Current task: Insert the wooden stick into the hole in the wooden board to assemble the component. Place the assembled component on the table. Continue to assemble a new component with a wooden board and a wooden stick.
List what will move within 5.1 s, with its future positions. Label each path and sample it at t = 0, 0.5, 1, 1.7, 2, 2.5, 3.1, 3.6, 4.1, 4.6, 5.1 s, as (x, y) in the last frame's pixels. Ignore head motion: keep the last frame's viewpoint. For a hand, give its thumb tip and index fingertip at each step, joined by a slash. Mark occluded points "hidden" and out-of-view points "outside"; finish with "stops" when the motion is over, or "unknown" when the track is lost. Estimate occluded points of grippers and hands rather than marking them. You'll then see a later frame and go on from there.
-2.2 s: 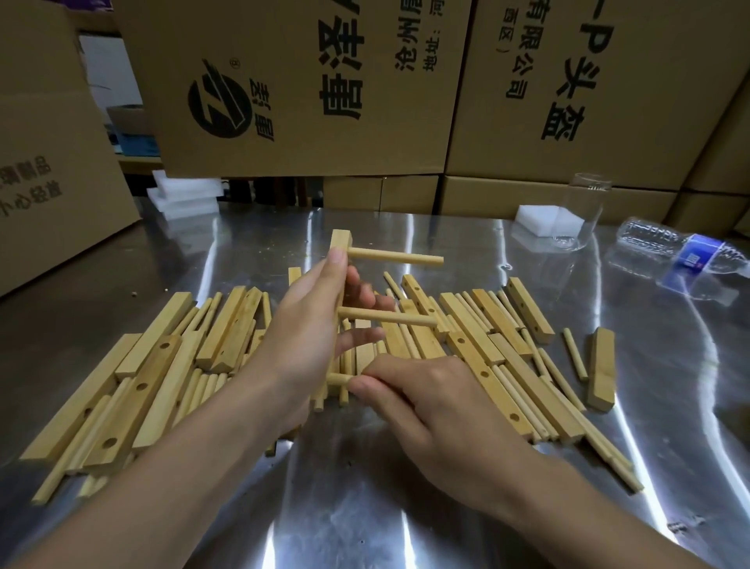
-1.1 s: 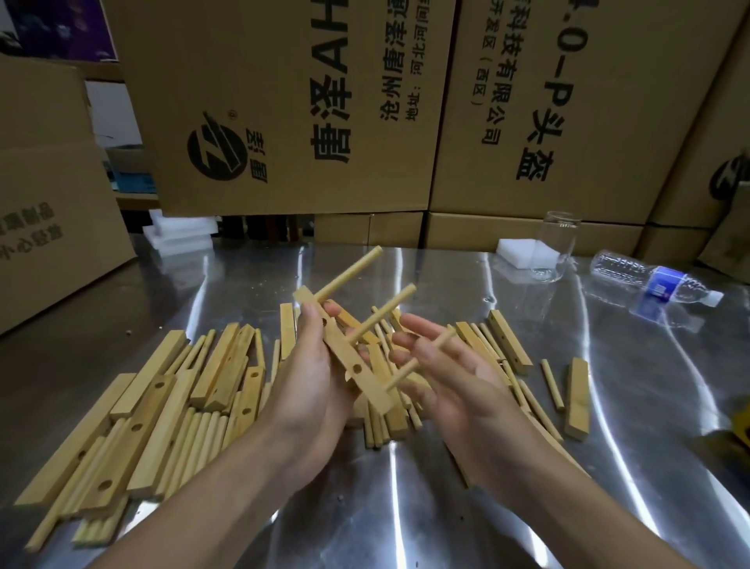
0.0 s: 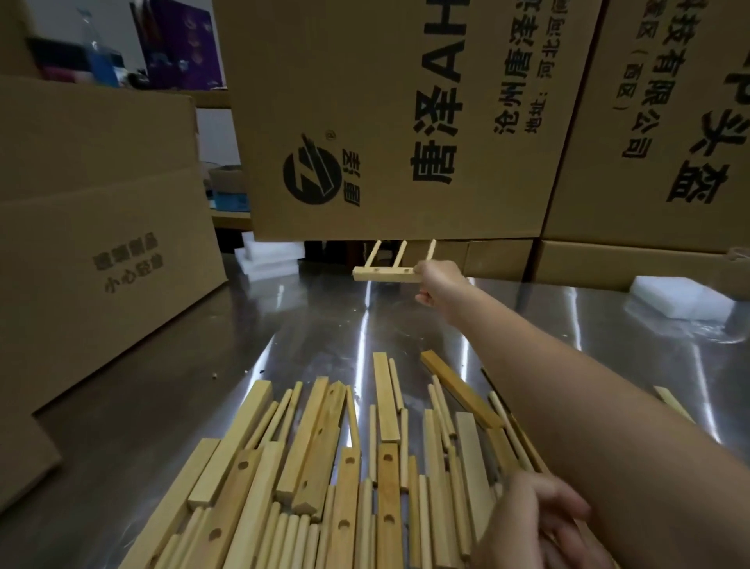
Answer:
wooden board with three pegs: (390, 272) (389, 289) (387, 307) stops
wooden board with drilled holes: (676, 405) (676, 405) (676, 405) (660, 402) (546, 504) (514, 476) (486, 459) (464, 439) (506, 459) (548, 486) (562, 489)
round wooden stick: hidden hidden hidden hidden hidden hidden (647, 411) (566, 479) (687, 481) (661, 482) (703, 503)

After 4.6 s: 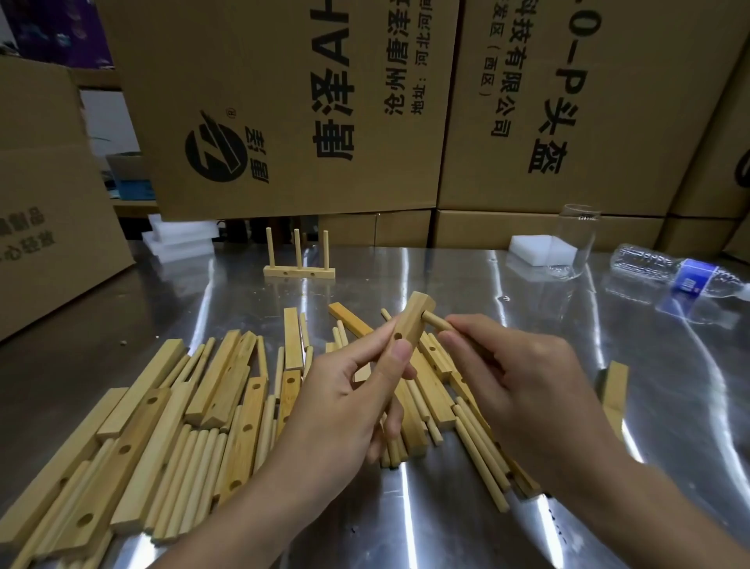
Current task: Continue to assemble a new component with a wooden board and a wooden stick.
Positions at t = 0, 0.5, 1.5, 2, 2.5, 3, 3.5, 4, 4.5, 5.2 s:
wooden board with drilled holes: (393, 355) (395, 350) (383, 359) (383, 356) (395, 352) (388, 376) (392, 381) (382, 376) (377, 372) (334, 383)
round wooden stick: (455, 331) (467, 331) (462, 317) (451, 332) (465, 337) (440, 350) (449, 359) (441, 350) (438, 346) (396, 321)
left hand: (407, 344)/(419, 303) (406, 346)/(421, 292) (382, 337)/(407, 335) (388, 337)/(408, 311) (410, 348)/(415, 293) (403, 345)/(414, 286) (427, 359)/(430, 293) (402, 341)/(405, 282) (424, 353)/(414, 277) (347, 329)/(357, 366)
right hand: (448, 333)/(434, 332) (458, 324)/(441, 358) (474, 319)/(474, 322) (460, 333)/(434, 334) (458, 331)/(449, 368) (435, 347)/(434, 354) (430, 341)/(428, 387) (429, 339)/(444, 376) (412, 330)/(412, 375) (510, 349)/(528, 363)

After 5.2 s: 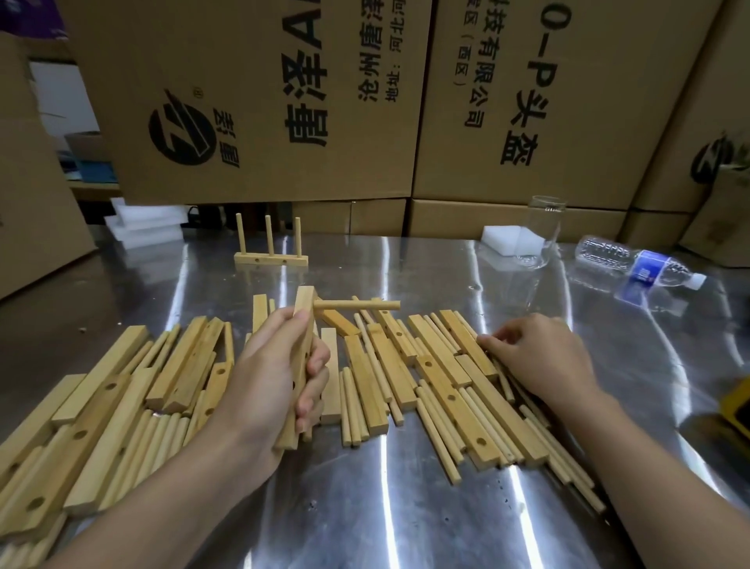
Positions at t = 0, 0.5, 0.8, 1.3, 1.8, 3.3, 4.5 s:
wooden board with drilled holes: (298, 366) (293, 364) (283, 359) (303, 367) (317, 373) (293, 356) (319, 373)
round wooden stick: (357, 305) (334, 278) (315, 269) (352, 279) (387, 304) (332, 270) (396, 316)
round wooden stick: hidden (487, 282) (450, 308) (377, 361) (372, 371) (359, 367) (369, 381)
left hand: (309, 313)/(318, 349) (291, 303)/(321, 316) (282, 299)/(309, 310) (309, 303)/(343, 317) (321, 305)/(361, 328) (278, 289)/(322, 307) (319, 301)/(363, 326)
right hand: (474, 334)/(491, 348) (496, 297)/(499, 299) (472, 279)/(458, 275) (362, 359)/(357, 368) (346, 374)/(353, 384) (344, 375)/(354, 370) (349, 378)/(336, 389)

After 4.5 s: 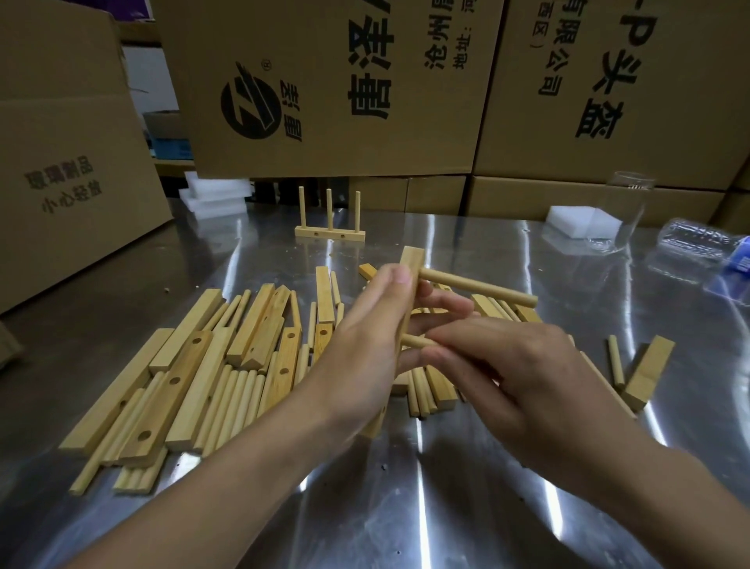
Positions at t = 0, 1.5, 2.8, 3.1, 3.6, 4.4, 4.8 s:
wooden board with drilled holes: (395, 340) (376, 330) (397, 333) (402, 345) (410, 359) (374, 331) (387, 349)
round wooden stick: (478, 287) (440, 266) (474, 301) (482, 307) (485, 327) (437, 265) (459, 287)
round wooden stick: (451, 351) (441, 330) (448, 361) (456, 373) (466, 396) (435, 333) (444, 353)
left hand: (399, 268)/(439, 297) (374, 263)/(412, 286) (408, 270)/(443, 299) (418, 276)/(445, 304) (436, 295)/(453, 331) (373, 261)/(413, 296) (395, 272)/(439, 307)
right hand: (431, 346)/(415, 357) (439, 347)/(441, 313) (414, 342)/(432, 398) (427, 348)/(426, 394) (452, 317)/(449, 338) (427, 335)/(450, 353) (421, 349)/(426, 358)

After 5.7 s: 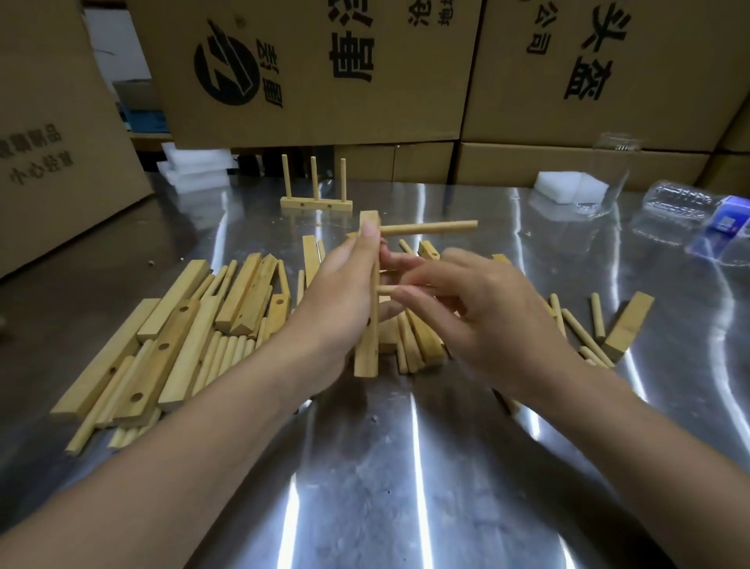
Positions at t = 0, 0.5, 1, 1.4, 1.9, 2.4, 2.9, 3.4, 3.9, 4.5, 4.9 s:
wooden board with drilled holes: (369, 293) (374, 309) (378, 308) (348, 264) (400, 271) (396, 276) (392, 281) (383, 279) (358, 273) (350, 271) (345, 282)
round wooden stick: (429, 228) (440, 253) (447, 245) (360, 174) (393, 203) (395, 204) (397, 206) (391, 202) (369, 179) (379, 174) (388, 196)
round wooden stick: (425, 291) (429, 313) (438, 312) (396, 228) (430, 243) (431, 246) (430, 251) (423, 246) (394, 222) (397, 221) (400, 244)
round wooden stick: (558, 317) (558, 317) (558, 317) (558, 317) (558, 317) (558, 317) (549, 292) (554, 225) (426, 253) (398, 244) (377, 286)
left hand: (368, 221)/(397, 265) (384, 228)/(420, 273) (386, 224)/(435, 266) (304, 199)/(361, 226) (368, 228)/(383, 232) (357, 230)/(375, 229) (353, 231)/(377, 233) (344, 226)/(375, 229) (326, 219)/(369, 224) (327, 206)/(373, 215) (335, 220)/(376, 234)
right hand: (401, 288)/(396, 300) (401, 300)/(404, 319) (399, 304)/(404, 342) (402, 315)/(408, 310) (468, 273)/(470, 264) (539, 283)/(538, 284) (536, 288)/(541, 295) (544, 238)/(544, 238) (424, 291)/(427, 269) (425, 287)/(430, 267) (402, 325)/(406, 301)

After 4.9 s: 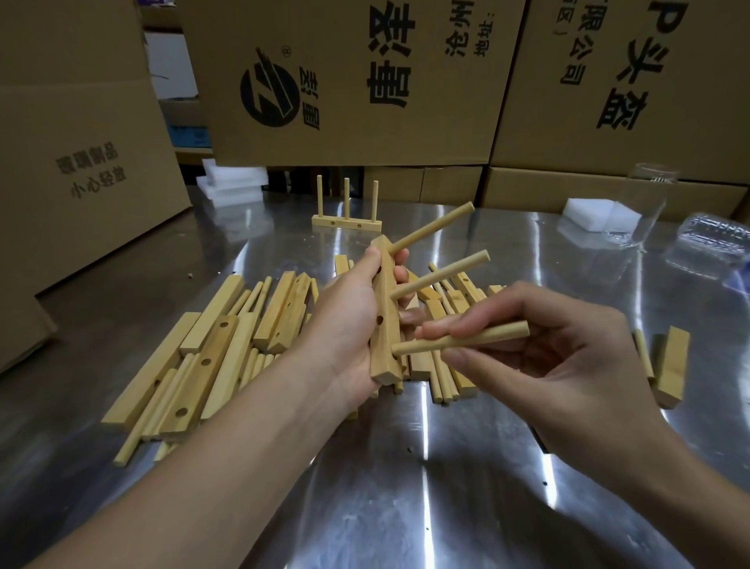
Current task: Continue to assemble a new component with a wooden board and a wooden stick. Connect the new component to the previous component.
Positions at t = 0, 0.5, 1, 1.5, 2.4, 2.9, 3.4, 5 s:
wooden board with drilled holes: (384, 309) (387, 319) (401, 301) (369, 298) (388, 284) (418, 256) hidden (408, 230)
round wooden stick: (431, 226) (443, 249) (470, 248) (426, 234) (429, 207) (386, 184) hidden (383, 204)
round wooden stick: (441, 273) (447, 296) (461, 312) (427, 290) (445, 266) (441, 207) hidden (412, 206)
round wooden stick: (461, 339) (445, 373) (455, 388) (429, 358) (468, 331) (497, 191) hidden (439, 209)
left hand: (378, 247)/(416, 262) (387, 256)/(422, 277) (395, 233)/(434, 259) (362, 231)/(397, 251) (366, 216)/(402, 229) (369, 237)/(384, 243) unknown
right hand: (452, 361)/(456, 337) (434, 371)/(425, 350) (414, 368)/(431, 416) (426, 363)/(428, 368) (430, 323)/(433, 314) (472, 278)/(463, 272) unknown

